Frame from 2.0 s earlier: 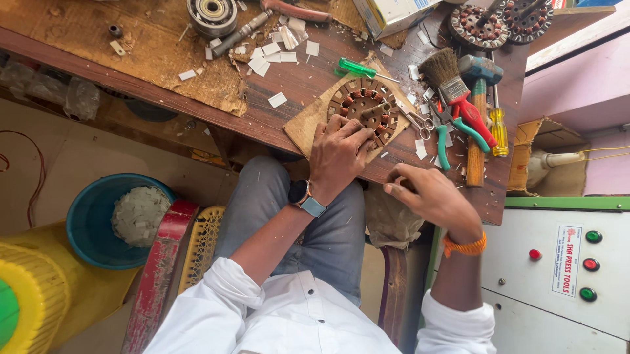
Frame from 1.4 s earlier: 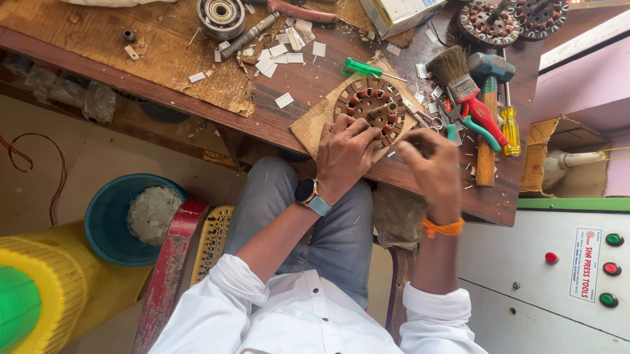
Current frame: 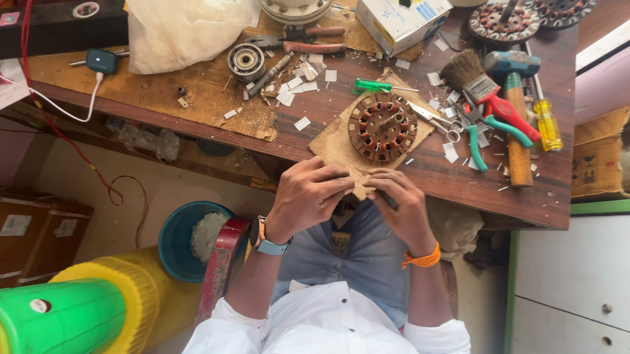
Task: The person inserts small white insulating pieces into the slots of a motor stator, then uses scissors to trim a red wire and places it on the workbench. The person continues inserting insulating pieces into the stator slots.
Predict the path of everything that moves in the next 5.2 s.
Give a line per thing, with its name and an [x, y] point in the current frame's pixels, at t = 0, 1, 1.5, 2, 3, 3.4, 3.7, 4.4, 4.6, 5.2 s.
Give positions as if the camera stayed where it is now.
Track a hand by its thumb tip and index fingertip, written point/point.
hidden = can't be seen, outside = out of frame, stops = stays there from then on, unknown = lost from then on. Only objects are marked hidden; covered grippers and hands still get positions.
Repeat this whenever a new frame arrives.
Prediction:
left hand: [349, 190]/[354, 183] [363, 160]/[378, 147] [366, 157]/[380, 145] [382, 198]/[385, 190] [360, 157]/[373, 146] [375, 173]/[377, 160] [385, 194]/[388, 167] [375, 190]/[390, 170] [375, 196]/[388, 160] [362, 165]/[372, 147]
right hand: [369, 189]/[369, 178] [425, 199]/[417, 198] [423, 192]/[416, 191] [385, 199]/[391, 196] [411, 203]/[407, 204] [417, 198]/[413, 199] [401, 196]/[401, 197] [379, 202]/[380, 201] [386, 206]/[387, 207] [429, 197]/[428, 200]

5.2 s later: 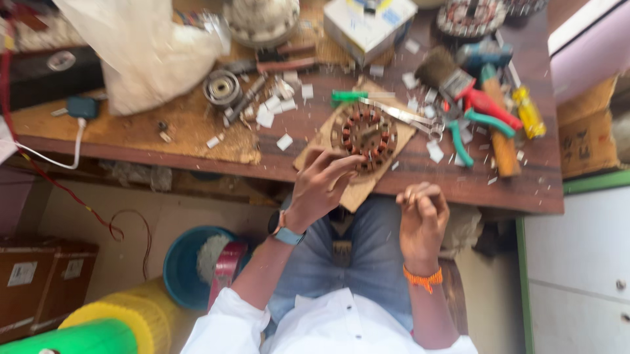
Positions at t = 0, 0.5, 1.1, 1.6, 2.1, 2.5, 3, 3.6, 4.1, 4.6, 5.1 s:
left hand: [350, 175]/[357, 156] [379, 166]/[377, 148] [380, 164]/[373, 141] [384, 164]/[378, 148] [386, 163]/[378, 150] [385, 163]/[377, 151] [378, 166]/[378, 149] [376, 165]/[377, 150] [377, 163]/[380, 151] stops
right hand: [421, 198]/[420, 202] [420, 196]/[418, 198] [390, 167]/[394, 169] [402, 165]/[407, 166] [402, 165]/[404, 162] [403, 163]/[405, 159] [401, 165]/[403, 160] [392, 165]/[393, 159] [402, 163]/[396, 155] [406, 159]/[405, 154] [399, 160]/[396, 154]

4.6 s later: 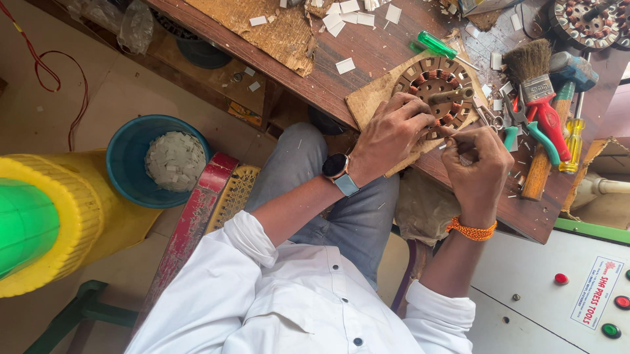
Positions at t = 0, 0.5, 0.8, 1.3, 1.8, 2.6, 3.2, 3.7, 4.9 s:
left hand: [422, 132]/[433, 120] [427, 134]/[433, 123] [426, 135]/[434, 124] [413, 133]/[428, 121] [419, 130]/[428, 120] [415, 130]/[427, 121] [409, 131]/[427, 122] [419, 130]/[423, 121] [393, 121]/[396, 115]
right hand: [452, 141]/[456, 136] [446, 139]/[449, 133] [446, 154]/[465, 127] [465, 135]/[480, 121] [474, 155]/[481, 147] [436, 164]/[443, 154] [404, 195]/[405, 177] [497, 182]/[473, 181] [403, 152]/[407, 142]

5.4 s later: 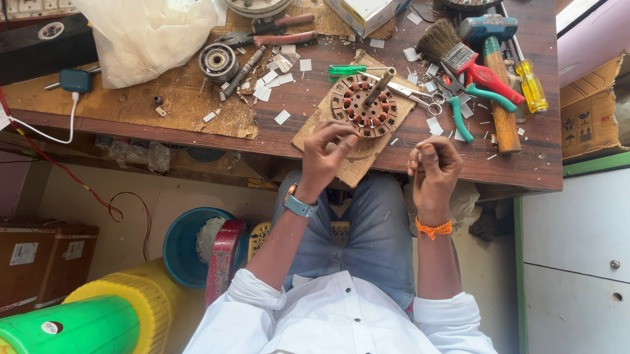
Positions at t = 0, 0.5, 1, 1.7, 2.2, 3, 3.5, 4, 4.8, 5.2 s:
left hand: [358, 139]/[358, 133] [380, 156]/[378, 149] [377, 148]/[376, 125] [374, 137]/[364, 115] [376, 141]/[374, 117] [374, 139]/[377, 128] stops
right hand: [428, 147]/[420, 149] [384, 162]/[387, 157] [418, 155]/[418, 154] [399, 133]/[403, 134] [400, 141]/[397, 131] [390, 136]/[389, 125] [406, 155]/[395, 128] [387, 165]/[383, 124] [389, 155]/[386, 120] [385, 181]/[392, 169]

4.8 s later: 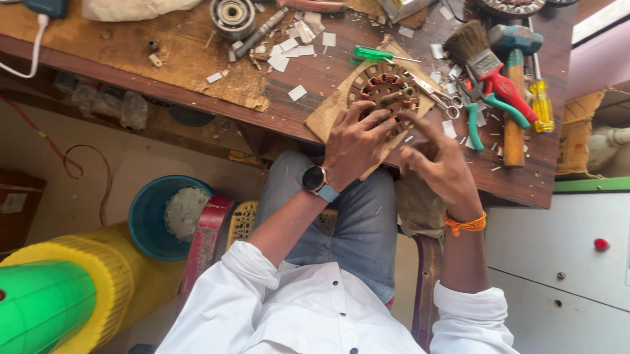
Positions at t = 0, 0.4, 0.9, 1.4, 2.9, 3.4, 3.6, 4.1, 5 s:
left hand: [386, 138]/[393, 120] [387, 133]/[392, 119] [387, 133]/[385, 129] [387, 134]/[386, 130] [386, 134]/[386, 131] [384, 133]/[386, 127] [383, 132]/[385, 127] [382, 130]/[382, 127] [377, 127]/[381, 124]
right hand: [401, 152]/[403, 116] [389, 177]/[396, 166] [410, 158]/[425, 123] [404, 147]/[416, 115] [390, 161]/[395, 124] [386, 163]/[387, 135] [403, 149]/[414, 129] [394, 153]/[400, 144] [388, 157]/[397, 132]

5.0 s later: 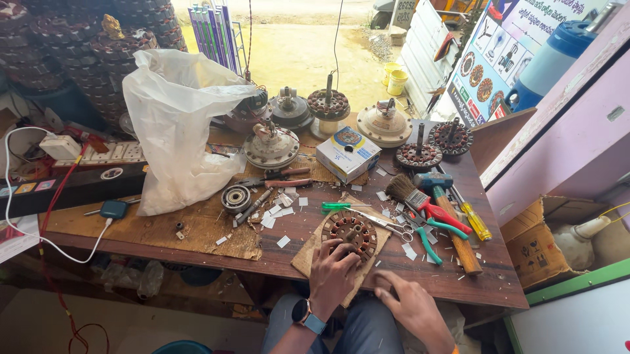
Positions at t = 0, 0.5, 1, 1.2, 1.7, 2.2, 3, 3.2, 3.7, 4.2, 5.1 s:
small steel scissors: [388, 225] [388, 225] [388, 225] [388, 225] [388, 225] [388, 225] [405, 226] [442, 231] [528, 344] [486, 353] [485, 352]
left hand: [356, 264]/[358, 261] [357, 264]/[358, 257] [356, 264]/[358, 260] [358, 267]/[357, 266] [357, 270]/[358, 265] [345, 261]/[344, 255] [333, 233]/[332, 231] [327, 234]/[327, 233] [310, 239]/[309, 241] [309, 249]/[306, 233] [323, 275]/[320, 248]
right hand: [374, 289]/[375, 265] [363, 265]/[363, 253] [376, 271]/[379, 267] [412, 293]/[409, 291] [372, 249]/[374, 241] [395, 261]/[396, 256] [399, 228]/[399, 213] [448, 234]/[455, 219] [591, 338]/[566, 335] [505, 331]/[492, 314] [501, 333]/[493, 320]

